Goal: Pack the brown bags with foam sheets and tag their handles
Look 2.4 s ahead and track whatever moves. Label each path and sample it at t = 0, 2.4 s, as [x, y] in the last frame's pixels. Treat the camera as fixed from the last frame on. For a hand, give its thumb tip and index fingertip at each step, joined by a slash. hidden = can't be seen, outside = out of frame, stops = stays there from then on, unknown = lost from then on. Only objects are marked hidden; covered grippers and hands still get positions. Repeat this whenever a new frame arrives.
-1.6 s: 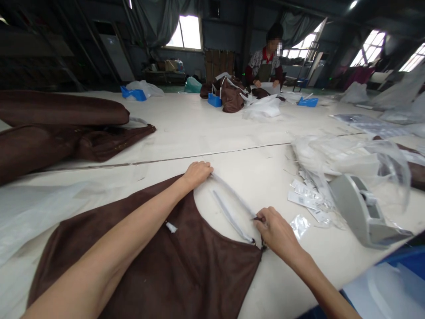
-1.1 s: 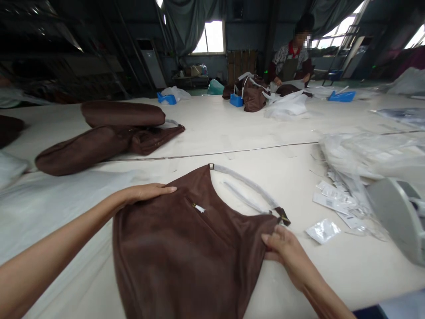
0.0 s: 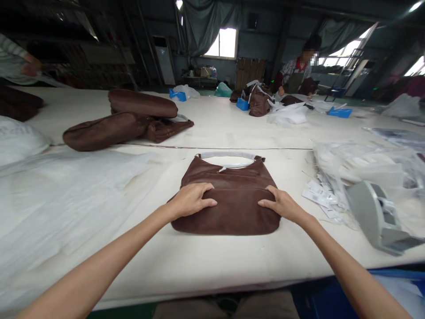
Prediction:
brown shoulder bag: [227, 200] [203, 187]
left hand: [217, 202]/[211, 198] [270, 215]/[261, 207]
right hand: [260, 201]/[263, 198] [245, 245]/[235, 246]

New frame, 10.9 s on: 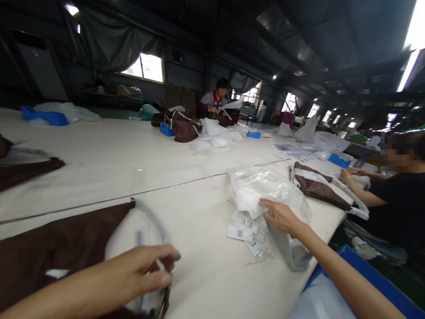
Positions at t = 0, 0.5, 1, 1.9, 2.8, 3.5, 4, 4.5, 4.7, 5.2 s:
brown shoulder bag: [56, 257] [56, 257] [56, 257] outside outside outside outside outside outside outside
small white foam sheet: [254, 205] [246, 208] [233, 248] [217, 313] outside outside outside outside outside outside
right hand: [263, 210]/[258, 204] [250, 206]/[253, 211] [245, 247]/[246, 241] [216, 297]/[224, 283] [137, 294]/[135, 293] outside/[134, 317] [180, 317]/[170, 287] [152, 312]/[161, 310] [152, 316]/[165, 312] outside/[134, 308]

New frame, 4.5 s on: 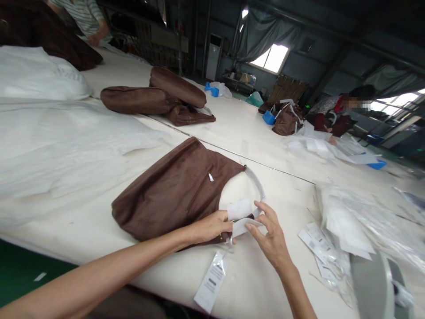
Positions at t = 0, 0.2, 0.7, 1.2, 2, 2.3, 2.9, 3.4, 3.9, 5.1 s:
small white foam sheet: [243, 220] [244, 221] [240, 228] [240, 227] [236, 227] [235, 226] [238, 236] [235, 237] [237, 236] [233, 236]
left hand: [243, 227]/[244, 232] [242, 226]/[242, 234] [239, 239]/[237, 243] [240, 239]/[240, 244] [235, 238]/[237, 232] [232, 230]/[229, 228] [228, 254]/[235, 240] [228, 257]/[233, 238] [232, 245]/[236, 240] [230, 234]/[226, 240]
right hand: [250, 224]/[253, 228] [249, 226]/[253, 231] [247, 232]/[243, 214] [244, 208]/[247, 210] [243, 236]/[244, 229] [244, 227]/[241, 227] [243, 235]/[235, 232] [238, 237]/[234, 240] [240, 241]/[233, 229] [267, 244]/[258, 241]

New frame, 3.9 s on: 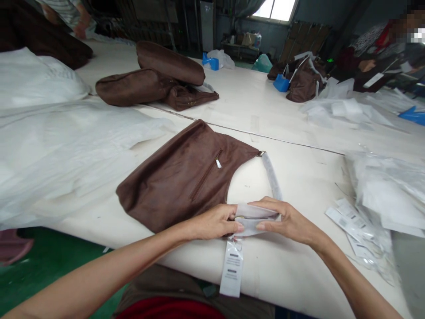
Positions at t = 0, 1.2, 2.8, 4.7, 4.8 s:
brown shoulder bag: [185, 177] [182, 178] [184, 178] [223, 168] [206, 167]
small white foam sheet: [254, 220] [249, 221] [250, 217] [262, 211] [265, 213]
left hand: [248, 230]/[253, 223] [245, 221]/[242, 224] [252, 219]/[245, 227] [268, 212]/[258, 217] [270, 213]/[260, 218]
right hand: [257, 225]/[248, 214] [288, 227]/[278, 223] [255, 216]/[247, 217] outside [419, 315]/outside

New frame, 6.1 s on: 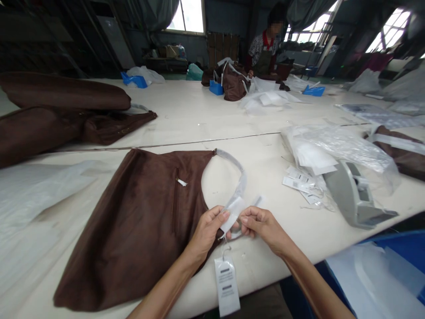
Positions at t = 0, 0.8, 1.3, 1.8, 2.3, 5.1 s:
brown shoulder bag: [139, 229] [145, 216] [143, 220] [145, 226] [150, 230] [198, 225]
small white foam sheet: [232, 214] [223, 207] [227, 212] [229, 216] [239, 221] [263, 186]
left hand: [231, 211]/[234, 222] [224, 209]/[228, 204] [228, 210]/[224, 197] [224, 209]/[226, 197] [189, 199]/[192, 193] [190, 181]/[195, 183]
right hand: [240, 218]/[240, 224] [223, 205]/[221, 211] [224, 215]/[222, 216] [227, 207]/[229, 220] [235, 225]/[235, 219] [355, 152]/[348, 161]

